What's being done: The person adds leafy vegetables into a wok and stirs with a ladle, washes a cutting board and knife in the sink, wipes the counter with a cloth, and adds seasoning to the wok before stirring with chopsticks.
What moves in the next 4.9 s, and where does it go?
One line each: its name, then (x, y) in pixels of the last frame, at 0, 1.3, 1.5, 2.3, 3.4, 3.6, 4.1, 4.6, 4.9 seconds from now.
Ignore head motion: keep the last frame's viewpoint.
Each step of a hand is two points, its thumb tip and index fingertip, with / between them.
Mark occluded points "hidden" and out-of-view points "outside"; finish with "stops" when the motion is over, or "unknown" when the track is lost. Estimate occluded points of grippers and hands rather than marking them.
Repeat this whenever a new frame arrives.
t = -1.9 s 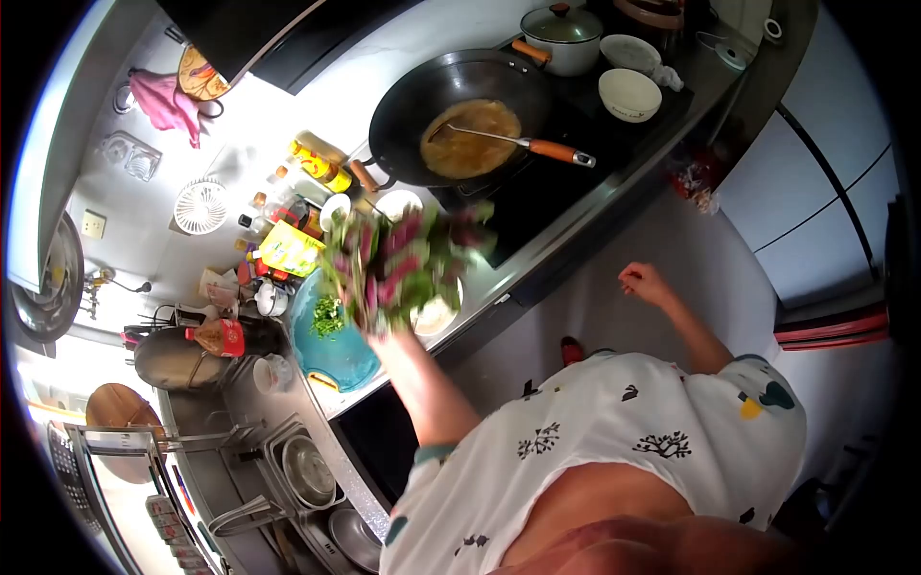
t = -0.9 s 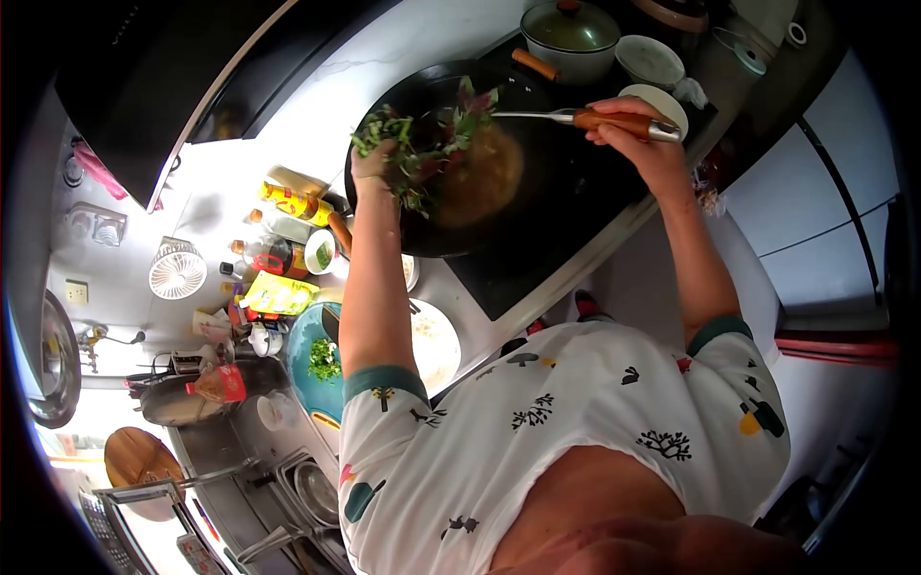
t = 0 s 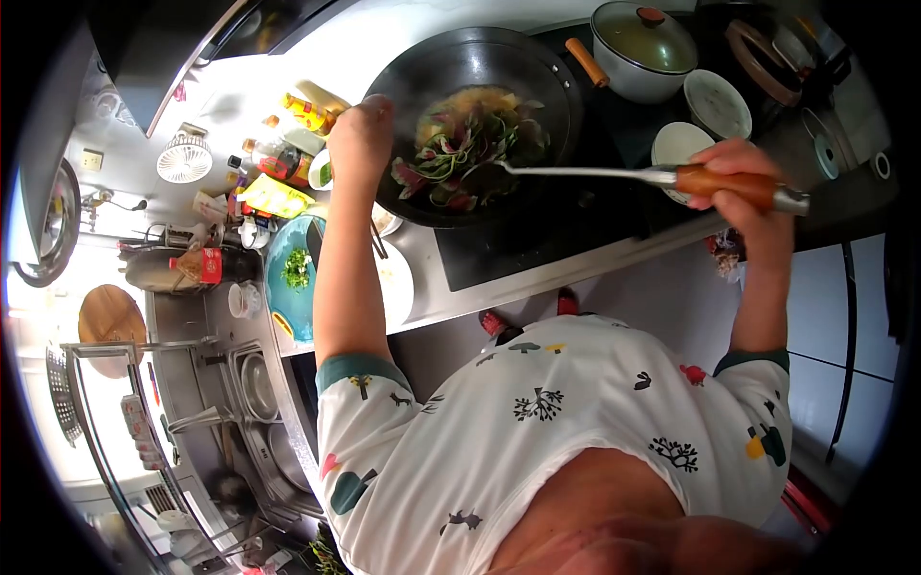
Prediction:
metal spatula with wooden handle: (633, 174) (410, 298) (443, 292) (543, 224) (470, 316) (469, 306) (427, 321) (502, 309) (506, 247)
left hand: (385, 109)/(388, 106) (370, 381)/(375, 378) (388, 376)/(393, 374) (409, 382)/(413, 381) (417, 375)/(423, 373) (419, 379)/(425, 378) (421, 383)/(426, 381) (421, 379)/(426, 377) (420, 376)/(427, 373)
right hand: (714, 205)/(715, 169) (581, 347)/(562, 308) (550, 313)/(535, 285) (626, 250)/(629, 224) (543, 334)/(527, 317) (537, 323)/(523, 310) (515, 337)/(492, 329) (574, 312)/(566, 297) (552, 260)/(550, 243)

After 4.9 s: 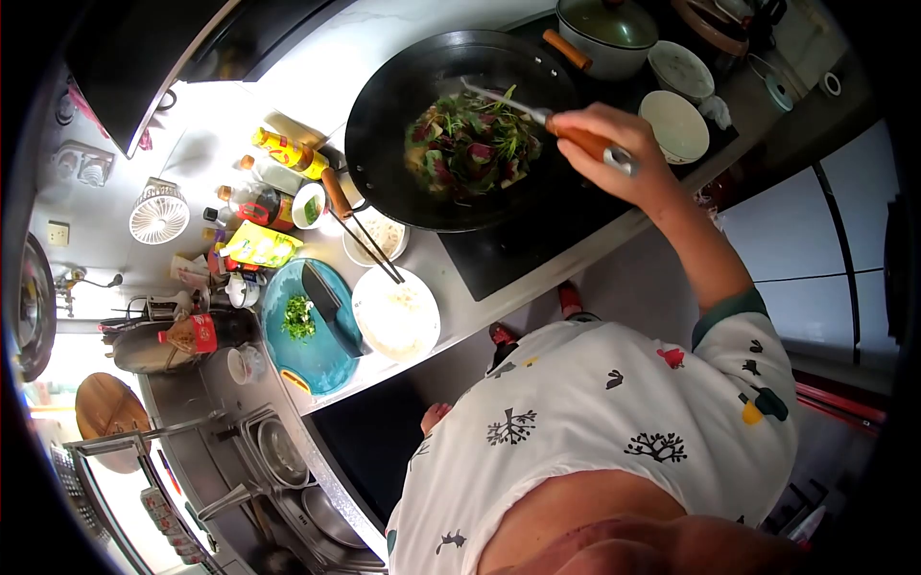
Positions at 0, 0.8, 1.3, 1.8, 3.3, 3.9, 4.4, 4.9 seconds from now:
metal spatula with wooden handle: (530, 111) (551, 210) (563, 115) (567, 226) (550, 194) (625, 220) (569, 231) (537, 219)
right hand: (569, 146)/(563, 122) (599, 256)/(592, 234) (607, 147)/(606, 124) (627, 274)/(621, 251) (592, 221)/(587, 207) (703, 277)/(693, 242) (624, 266)/(610, 250) (574, 250)/(569, 237)

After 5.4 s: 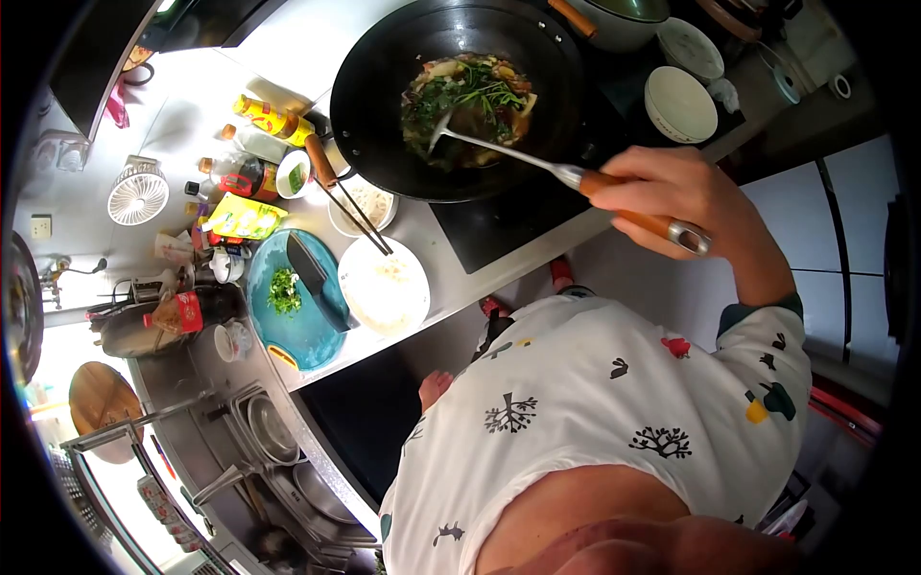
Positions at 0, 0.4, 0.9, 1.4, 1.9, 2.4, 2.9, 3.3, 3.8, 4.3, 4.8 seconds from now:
metal spatula with wooden handle: (547, 165) (563, 141) (572, 127) (538, 105) (557, 154) (574, 170) (605, 132) (579, 132) (617, 130) (590, 136) (583, 145)
right hand: (624, 214)/(608, 195) (628, 189)/(620, 167) (628, 152)/(623, 128) (595, 161)/(591, 131) (622, 212)/(616, 187) (632, 219)/(628, 194) (669, 187)/(666, 154) (638, 187)/(628, 160) (693, 199)/(688, 167) (652, 184)/(645, 153) (647, 193)/(643, 166)

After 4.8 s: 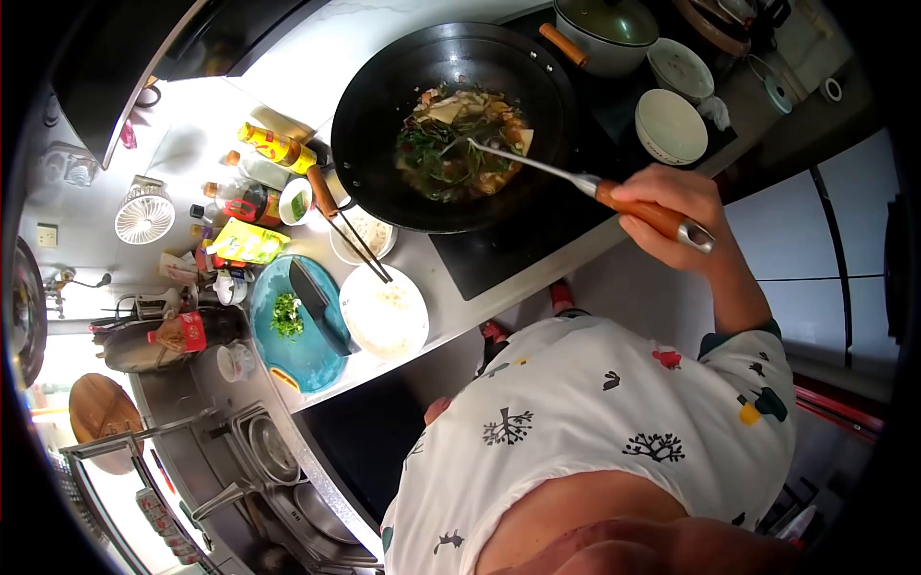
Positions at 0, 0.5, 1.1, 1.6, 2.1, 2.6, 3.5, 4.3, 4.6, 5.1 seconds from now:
metal spatula with wooden handle: (567, 175) (563, 183) (560, 170) (602, 170) (544, 165) (543, 174) (540, 212) (564, 163) (570, 183) (543, 175)
left hand: (450, 394)/(445, 389) (432, 386)/(440, 379) (437, 392)/(443, 392) (439, 391)/(444, 388) (436, 391)/(441, 389) (439, 392)/(444, 390) (450, 395)/(457, 395) (450, 391)/(453, 387) (441, 389)/(450, 388) (439, 386)/(447, 385)
right hand: (629, 218)/(624, 193) (624, 233)/(611, 209) (621, 216)/(608, 190) (684, 211)/(675, 181) (613, 205)/(598, 181) (607, 220)/(592, 201) (605, 268)/(595, 255) (621, 202)/(615, 174) (623, 226)/(617, 202) (611, 229)/(598, 203)

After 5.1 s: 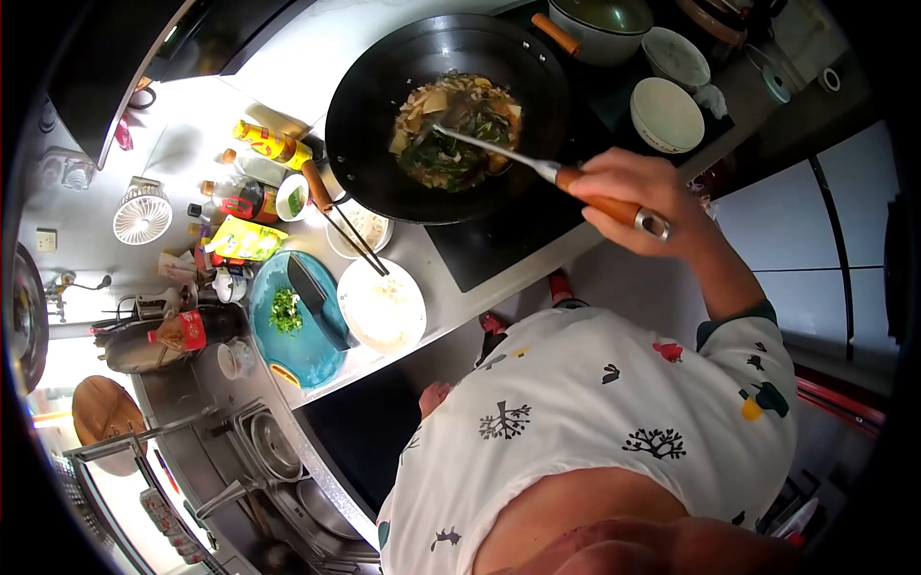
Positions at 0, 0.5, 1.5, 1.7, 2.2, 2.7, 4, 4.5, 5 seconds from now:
metal spatula with wooden handle: (528, 161) (566, 144) (586, 154) (596, 184) (557, 164) (562, 156) (563, 153) (540, 154) (540, 154)
left hand: (436, 378)/(445, 377) (441, 387)/(449, 379) (441, 385)/(445, 384) (442, 385)/(447, 383) (440, 386)/(446, 384) (442, 384)/(447, 382) (440, 382)/(446, 381) (443, 401)/(446, 400) (425, 439)/(427, 435)
right hand: (599, 214)/(584, 187) (631, 196)/(621, 169) (664, 203)/(655, 168) (695, 230)/(684, 190) (623, 198)/(612, 172) (621, 199)/(612, 172) (626, 199)/(621, 170) (612, 246)/(612, 228) (352, 420)/(346, 413)

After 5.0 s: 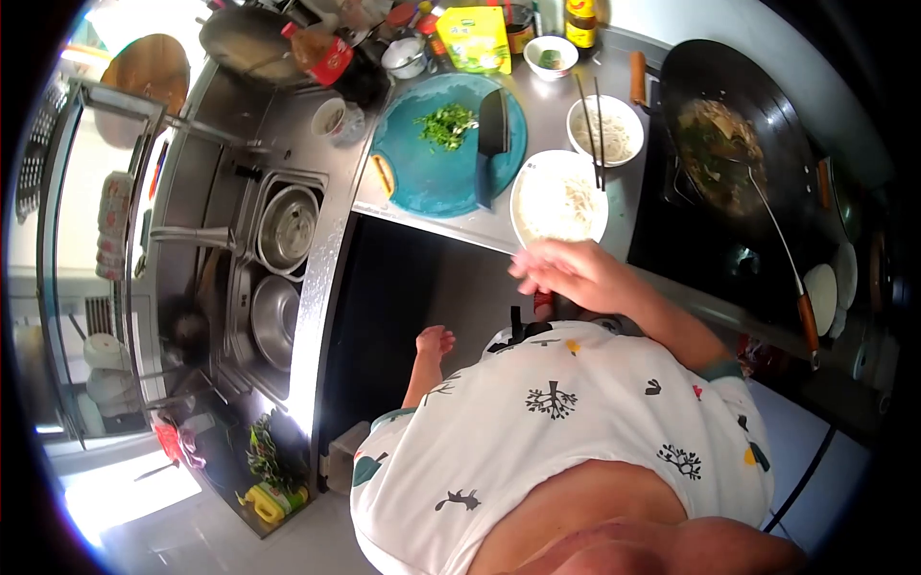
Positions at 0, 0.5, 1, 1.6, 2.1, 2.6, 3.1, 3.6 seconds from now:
stainless steel basin: (289, 230) (289, 230) (289, 230) (284, 240) (264, 253) (232, 271) (192, 332) (212, 351)
left hand: (439, 327)/(442, 325) (369, 291)/(358, 282) (249, 325)/(247, 327) (283, 273)/(285, 281) (251, 266)/(253, 274) (224, 269)/(227, 275) (203, 330)/(205, 333) (240, 397)/(240, 399)
right hand: (536, 274)/(519, 260) (336, 291)/(327, 262) (293, 265)/(298, 262) (344, 273)/(346, 274) (383, 280)/(385, 279) (382, 290)/(382, 289) (375, 292)/(374, 293) (274, 327)/(243, 312)

